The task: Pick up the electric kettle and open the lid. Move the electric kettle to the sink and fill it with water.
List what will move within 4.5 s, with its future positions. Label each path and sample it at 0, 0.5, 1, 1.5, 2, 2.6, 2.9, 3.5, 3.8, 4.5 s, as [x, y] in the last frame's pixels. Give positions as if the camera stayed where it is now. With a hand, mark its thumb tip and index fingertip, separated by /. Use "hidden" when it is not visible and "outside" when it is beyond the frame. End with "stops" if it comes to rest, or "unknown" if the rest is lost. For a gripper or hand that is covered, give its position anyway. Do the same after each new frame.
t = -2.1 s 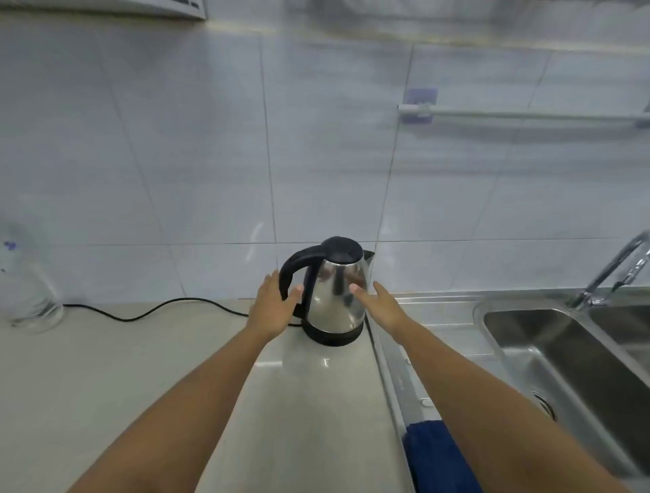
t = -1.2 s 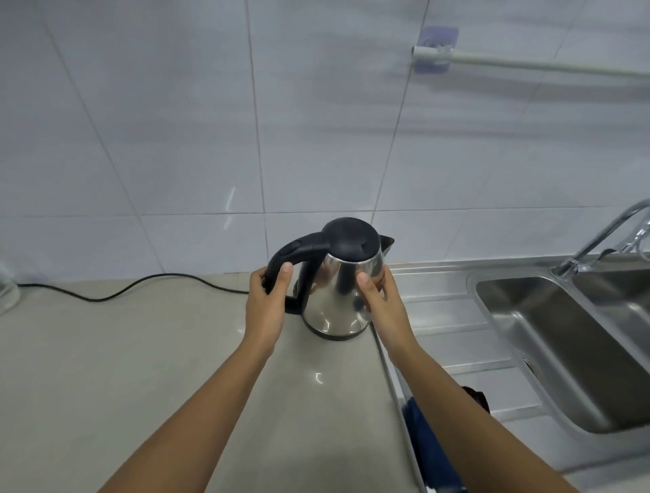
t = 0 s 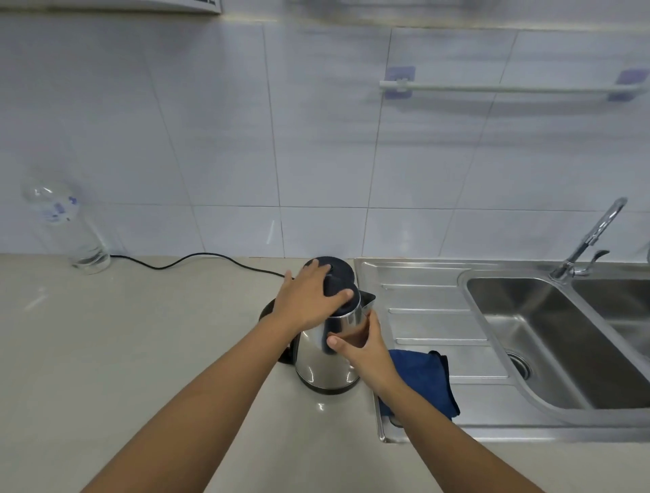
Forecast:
steel electric kettle with black lid: [328, 337] [329, 333] [324, 334] [318, 336] [318, 335] [347, 302] [442, 288] [570, 312] [568, 306] [576, 298]
left hand: [349, 287]/[328, 264] [338, 281]/[327, 261] [350, 294]/[317, 243] [291, 282]/[258, 244] [286, 306]/[238, 269] [315, 270]/[308, 277] [415, 248]/[395, 263] [536, 275]/[521, 288] [541, 270]/[530, 278] [554, 268]/[536, 279]
right hand: [324, 342]/[352, 307] [326, 342]/[348, 313] [326, 340]/[354, 305] [324, 338]/[354, 307] [324, 339]/[358, 306] [357, 303]/[373, 283] [456, 288]/[467, 272] [595, 307]/[592, 293] [590, 300]/[589, 289] [621, 273]/[624, 265]

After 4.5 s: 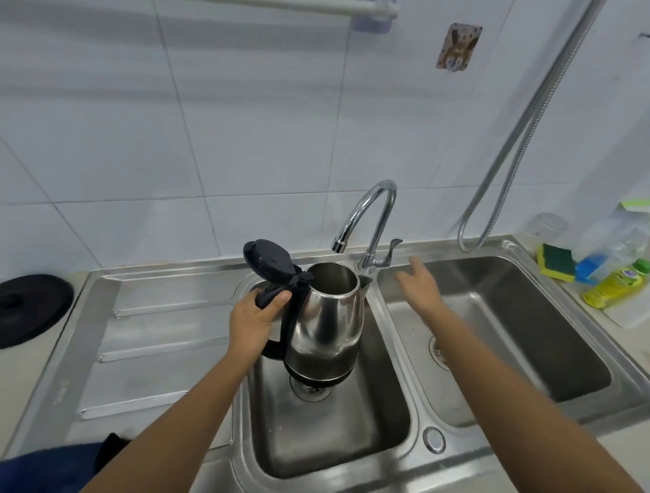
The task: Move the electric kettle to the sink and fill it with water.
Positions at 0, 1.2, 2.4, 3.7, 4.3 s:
steel electric kettle with black lid: [323, 323] [324, 320] [318, 317] [308, 304] [310, 309]
left hand: [286, 290]/[278, 301] [286, 286]/[279, 292] [279, 283]/[273, 292] [274, 265]/[269, 278] [279, 270]/[273, 280]
right hand: [396, 274]/[408, 259] [386, 275]/[395, 247] [377, 284]/[391, 256] [314, 303]/[329, 286] [320, 308]/[332, 289]

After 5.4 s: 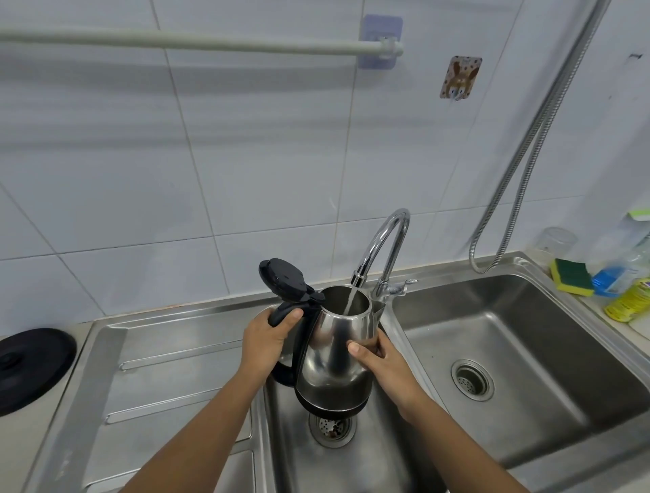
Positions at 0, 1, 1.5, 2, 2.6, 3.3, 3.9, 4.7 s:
right hand: [347, 348]/[353, 325] [346, 346]/[350, 326] [347, 344]/[349, 325] [346, 346]/[347, 325] [371, 330]/[352, 342] [369, 328]/[353, 343] [367, 325]/[352, 341] [368, 323]/[353, 337]

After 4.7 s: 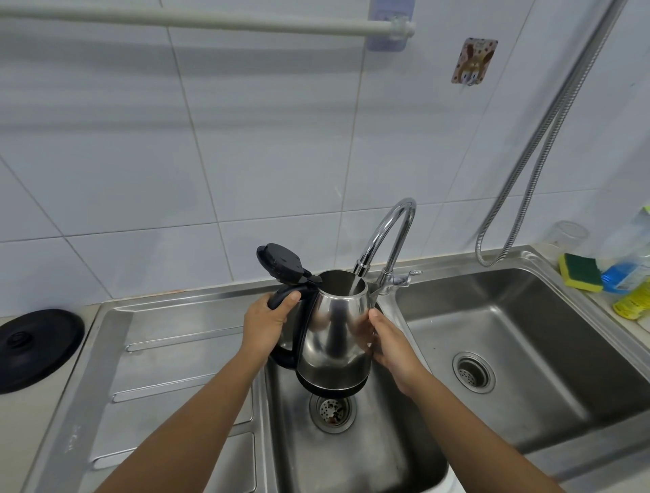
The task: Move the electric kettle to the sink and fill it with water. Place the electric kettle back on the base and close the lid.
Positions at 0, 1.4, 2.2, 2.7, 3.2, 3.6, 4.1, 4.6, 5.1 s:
steel electric kettle with black lid: [334, 332] [335, 333] [337, 334] [337, 337] [328, 352] [342, 336] [345, 336] [324, 401] outside
left hand: [293, 291]/[287, 311] [297, 291]/[288, 313] [301, 291]/[291, 314] [300, 297]/[291, 317] [284, 312]/[276, 331] [306, 309]/[297, 316] [302, 310]/[295, 315] [256, 379]/[245, 382] outside
right hand: [370, 313]/[354, 326] [372, 312]/[355, 328] [375, 313]/[358, 329] [375, 317]/[358, 331] [369, 331]/[352, 347] [399, 293]/[418, 267] [392, 282]/[406, 264] [371, 357]/[342, 368] [155, 438]/[124, 447]

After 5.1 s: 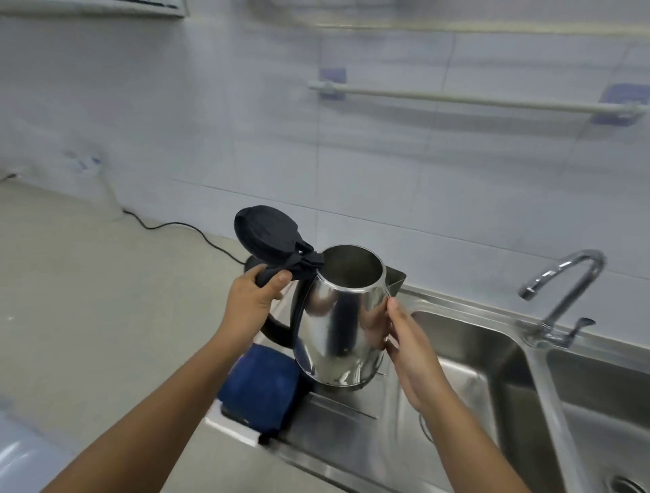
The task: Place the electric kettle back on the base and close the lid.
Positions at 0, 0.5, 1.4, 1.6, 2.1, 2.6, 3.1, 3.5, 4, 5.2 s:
steel electric kettle with black lid: [341, 316] [201, 286] [185, 287] [181, 286] [174, 283] [172, 284] [179, 287] [183, 287] stops
left hand: [287, 271]/[286, 274] [159, 247]/[170, 254] [161, 259]/[162, 254] [146, 260]/[143, 235] [136, 244]/[141, 212] [174, 226]/[175, 219] [187, 236]/[208, 228] [192, 240]/[213, 232] [199, 250]/[216, 239] [168, 241]/[164, 264]
right hand: [388, 302]/[362, 306] [245, 273]/[223, 284] [215, 282]/[222, 275] [216, 282]/[232, 279] [216, 282]/[229, 278] [216, 282]/[214, 273] [213, 283]/[218, 275] [215, 284]/[222, 277] [214, 283]/[216, 274] [224, 374]/[283, 362]

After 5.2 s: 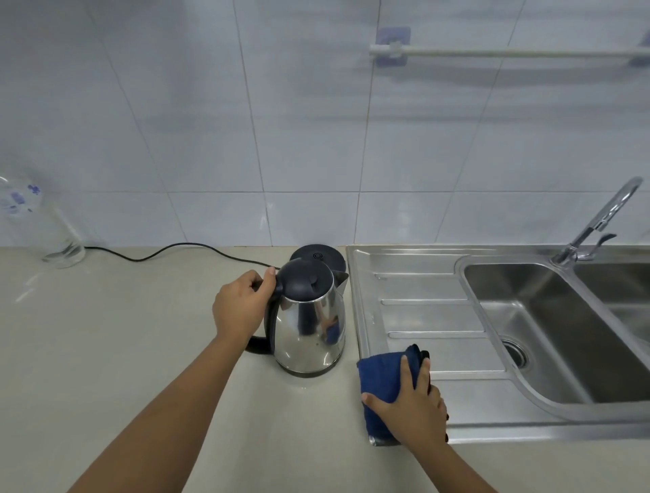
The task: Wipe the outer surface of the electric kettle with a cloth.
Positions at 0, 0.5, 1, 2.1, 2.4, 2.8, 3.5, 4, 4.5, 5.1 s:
steel electric kettle with black lid: [306, 318] [297, 316] [295, 310] [292, 306] [293, 304] [292, 303] [293, 295] [299, 292] stops
dark blue cloth: [394, 391] [351, 355] [339, 334] [322, 322] [313, 318] [323, 318] [299, 310] [305, 316] [342, 323] [304, 335]
left hand: [268, 269]/[258, 298] [272, 267]/[261, 293] [270, 265]/[259, 292] [267, 264]/[258, 290] [270, 264]/[259, 289] [269, 263]/[259, 288] [273, 262]/[261, 289] [275, 258]/[267, 287] stops
right hand: [364, 389]/[409, 354] [340, 352]/[362, 325] [343, 310]/[350, 317] [326, 309]/[348, 299] [287, 335]/[343, 295] [308, 309]/[357, 293] [279, 320]/[321, 294] [288, 315]/[334, 296] [349, 304]/[356, 298] [299, 348]/[281, 331]

